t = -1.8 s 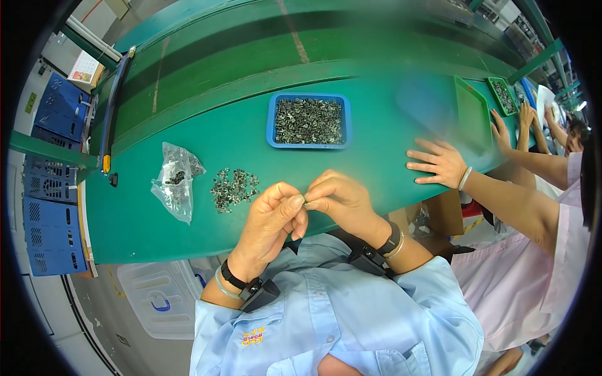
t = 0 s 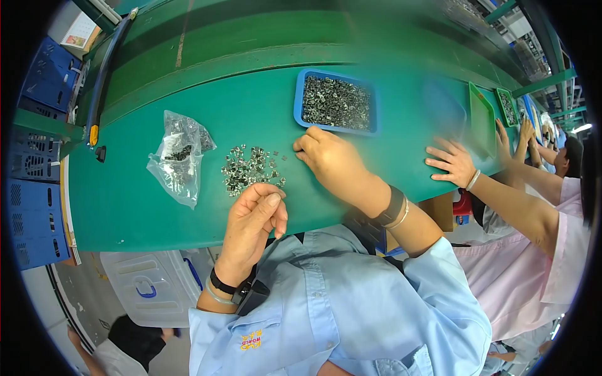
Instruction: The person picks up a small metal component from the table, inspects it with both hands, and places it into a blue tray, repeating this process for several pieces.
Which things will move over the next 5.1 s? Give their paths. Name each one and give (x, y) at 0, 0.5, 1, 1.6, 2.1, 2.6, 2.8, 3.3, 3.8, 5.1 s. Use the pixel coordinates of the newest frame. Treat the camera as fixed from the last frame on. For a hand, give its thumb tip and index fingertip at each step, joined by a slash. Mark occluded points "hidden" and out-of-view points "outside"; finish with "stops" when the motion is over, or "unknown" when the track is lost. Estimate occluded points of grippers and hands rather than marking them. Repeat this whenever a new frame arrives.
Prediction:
small metal component: (296, 151) (304, 186) (313, 184) (302, 181) (308, 179) (319, 179) (329, 182) (326, 186) (323, 187) (319, 194)
left hand: (273, 196)/(281, 195) (294, 181)/(308, 180) (303, 182)/(317, 182) (294, 177)/(301, 184) (298, 172)/(305, 182) (310, 175)/(316, 181) (316, 175)/(326, 178) (317, 181)/(324, 184) (315, 181)/(320, 184) (307, 187)/(312, 193)
right hand: (301, 158)/(300, 149) (311, 192)/(307, 179) (322, 198)/(321, 181) (311, 190)/(313, 180) (315, 190)/(318, 180) (327, 187)/(331, 177) (336, 190)/(338, 179) (330, 191)/(332, 183) (327, 193)/(329, 183) (321, 196)/(325, 189)

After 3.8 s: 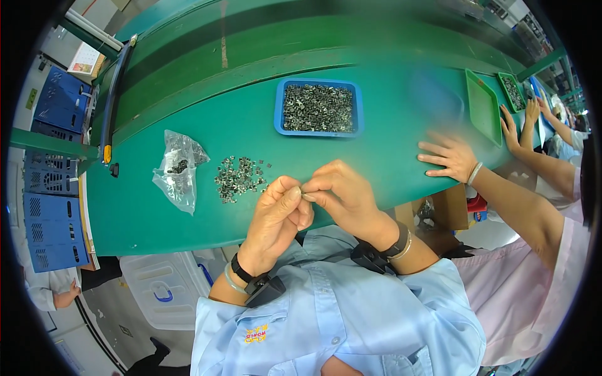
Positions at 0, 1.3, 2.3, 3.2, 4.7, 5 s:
small metal component: hidden hidden hidden (273, 185) (293, 197) (297, 189)
left hand: (293, 187)/(300, 189) (281, 193)/(289, 198) (284, 188)/(294, 190) (262, 191)/(270, 189) (283, 191)/(288, 194) (287, 185)/(293, 188)
right hand: (308, 198)/(307, 188) (299, 201)/(300, 195) (308, 186)/(309, 181) (282, 189)/(277, 179) unknown

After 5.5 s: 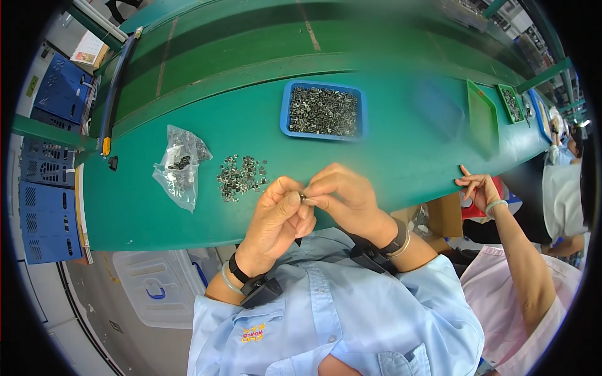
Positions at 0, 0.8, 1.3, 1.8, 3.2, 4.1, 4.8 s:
left hand: (290, 192)/(297, 194) (292, 186)/(301, 192) (226, 190)/(235, 188) (258, 190)/(265, 188) (271, 187)/(275, 181) (270, 188)/(271, 178) (277, 186)/(279, 183)
right hand: (308, 199)/(311, 192) (310, 195)/(312, 189) (306, 156)/(302, 148) (286, 189)/(283, 181) (291, 185)/(290, 175) (283, 188)/(283, 181) (288, 185)/(289, 181)

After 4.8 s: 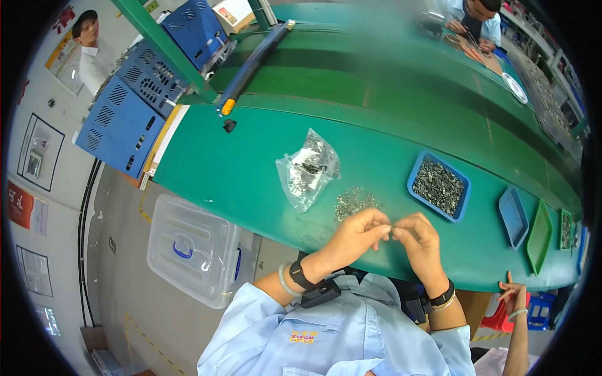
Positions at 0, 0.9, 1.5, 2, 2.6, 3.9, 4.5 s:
left hand: (388, 229)/(390, 227) (388, 221)/(387, 217) (357, 205)/(357, 197) (340, 202)/(344, 186) (359, 232)/(370, 215) (393, 235)/(402, 240) (404, 232)/(407, 236)
right hand: (395, 232)/(398, 229) (401, 221)/(400, 222) (400, 222)/(401, 217) (382, 195)/(377, 186) (399, 207)/(396, 199) (402, 243)/(405, 233) (410, 244)/(415, 237)

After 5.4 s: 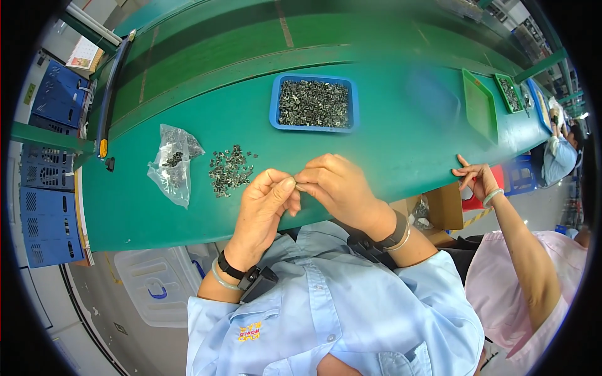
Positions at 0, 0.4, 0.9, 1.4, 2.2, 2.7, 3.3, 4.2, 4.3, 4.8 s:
small metal component: (295, 182) (291, 192) (288, 196) (290, 192) (257, 93) (257, 93) hidden hidden hidden hidden
small metal component: hidden hidden hidden hidden hidden (255, 182) (264, 184) (281, 187) (282, 189) (293, 183)
left hand: (286, 180)/(291, 183) (278, 189)/(287, 191) (276, 193)/(284, 194) (279, 189)/(286, 192) (254, 202)/(262, 199) (250, 183)/(263, 180) (264, 189)/(273, 188) (238, 161)/(281, 146) (240, 163)/(284, 148) (280, 179)/(303, 177)
right hand: (304, 184)/(302, 179) (297, 196)/(297, 189) (294, 199)/(291, 194) (296, 194)/(297, 189) (266, 157)/(263, 147) (266, 188)/(261, 176) (278, 89)/(279, 86) (297, 189)/(291, 176) (295, 192)/(286, 181) (303, 188)/(302, 179)

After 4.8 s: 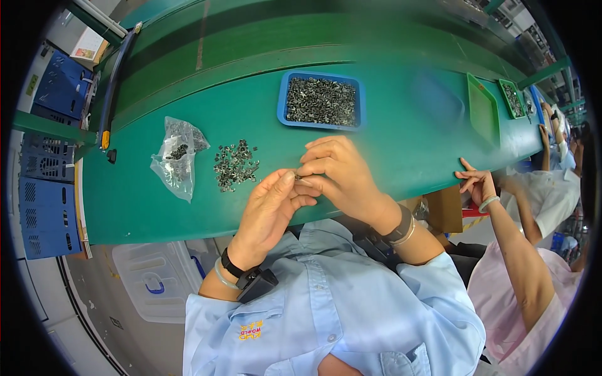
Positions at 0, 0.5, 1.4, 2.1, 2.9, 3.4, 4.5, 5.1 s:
small metal component: (297, 177) (295, 175) (292, 182) (295, 179) (295, 191) (296, 186) (295, 187) hidden
left hand: (284, 173)/(306, 172) (285, 174)/(296, 176) (282, 180)/(291, 181) (285, 178)/(291, 182) (284, 184)/(290, 191) (284, 182)/(292, 186) (287, 182)/(291, 187) (263, 180)/(273, 176)
right hand: (307, 182)/(306, 173) (305, 179)/(304, 171) (300, 185)/(299, 178) (301, 184)/(300, 177) (301, 194)/(301, 187) (300, 190)/(302, 184) (301, 192)/(301, 184) (319, 121)/(317, 110)

